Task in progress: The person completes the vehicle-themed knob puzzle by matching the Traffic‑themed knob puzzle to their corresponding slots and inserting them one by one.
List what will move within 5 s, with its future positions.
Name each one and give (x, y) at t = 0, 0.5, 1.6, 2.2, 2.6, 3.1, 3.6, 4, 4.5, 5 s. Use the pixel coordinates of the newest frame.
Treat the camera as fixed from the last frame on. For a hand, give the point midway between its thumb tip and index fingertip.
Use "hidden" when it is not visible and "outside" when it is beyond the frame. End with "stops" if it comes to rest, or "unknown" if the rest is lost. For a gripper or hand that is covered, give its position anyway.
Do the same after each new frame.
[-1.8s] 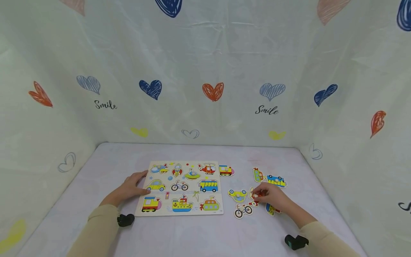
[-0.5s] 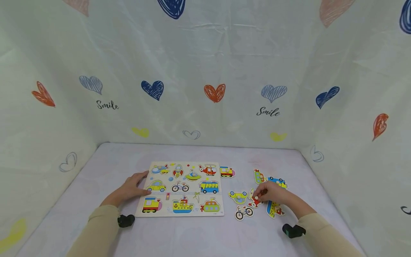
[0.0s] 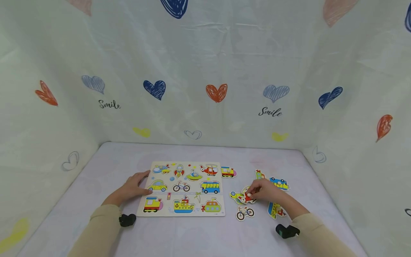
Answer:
red helicopter puzzle piece: (247, 196) (236, 192) (217, 180) (210, 174) (209, 171) stops
right hand: (247, 198) (235, 193) (217, 179) (210, 176) (208, 173) stops

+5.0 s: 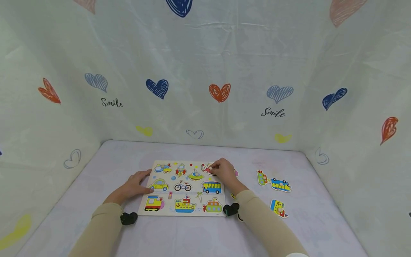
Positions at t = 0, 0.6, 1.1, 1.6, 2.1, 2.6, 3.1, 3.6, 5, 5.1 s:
right hand: (208, 171) (208, 171) (208, 171) (212, 170) (220, 177) (229, 190) (235, 196) (236, 199) (238, 202) (238, 203)

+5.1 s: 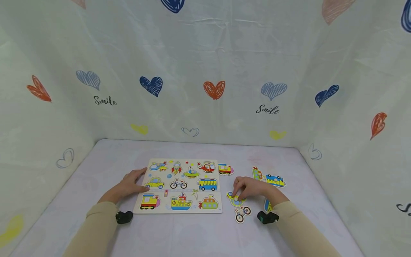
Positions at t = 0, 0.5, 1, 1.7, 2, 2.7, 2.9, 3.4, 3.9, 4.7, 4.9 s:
yellow car puzzle piece: (236, 200) (236, 200) (235, 195) (231, 192) (224, 189) (202, 189) (197, 190) (182, 188) (169, 183) (154, 180) (151, 181)
right hand: (233, 200) (233, 201) (232, 197) (228, 191) (222, 189) (202, 189) (197, 190) (182, 188) (170, 185) (152, 181) (151, 181)

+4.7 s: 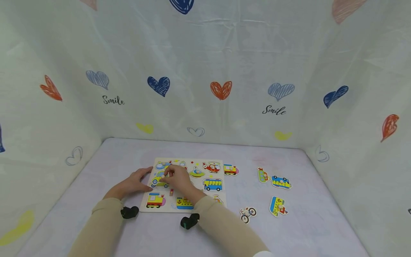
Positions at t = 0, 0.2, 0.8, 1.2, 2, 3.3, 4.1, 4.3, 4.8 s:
right hand: (158, 180) (157, 180) (156, 183) (156, 183) (157, 183) (159, 180) (178, 183) (185, 186) (205, 195)

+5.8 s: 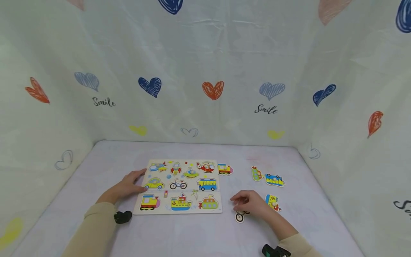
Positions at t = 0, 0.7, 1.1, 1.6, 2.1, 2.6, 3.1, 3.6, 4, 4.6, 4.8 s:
bicycle puzzle piece: (241, 215) (242, 214) (242, 214) (242, 213) (234, 210) (220, 201) (207, 190) (193, 187) (185, 184) (177, 182) (177, 182)
right hand: (230, 207) (240, 215) (239, 215) (239, 215) (231, 212) (220, 203) (205, 193) (189, 189) (181, 185) (173, 184) (173, 184)

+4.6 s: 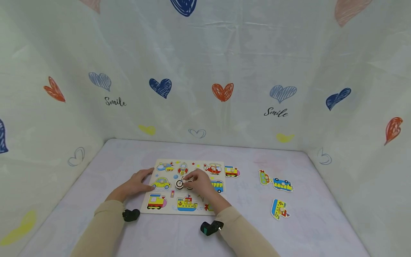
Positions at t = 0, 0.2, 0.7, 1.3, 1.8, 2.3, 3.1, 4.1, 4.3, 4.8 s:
right hand: (180, 184) (180, 184) (180, 186) (180, 187) (180, 187) (180, 187) (191, 182) (234, 182) (243, 182) (262, 183)

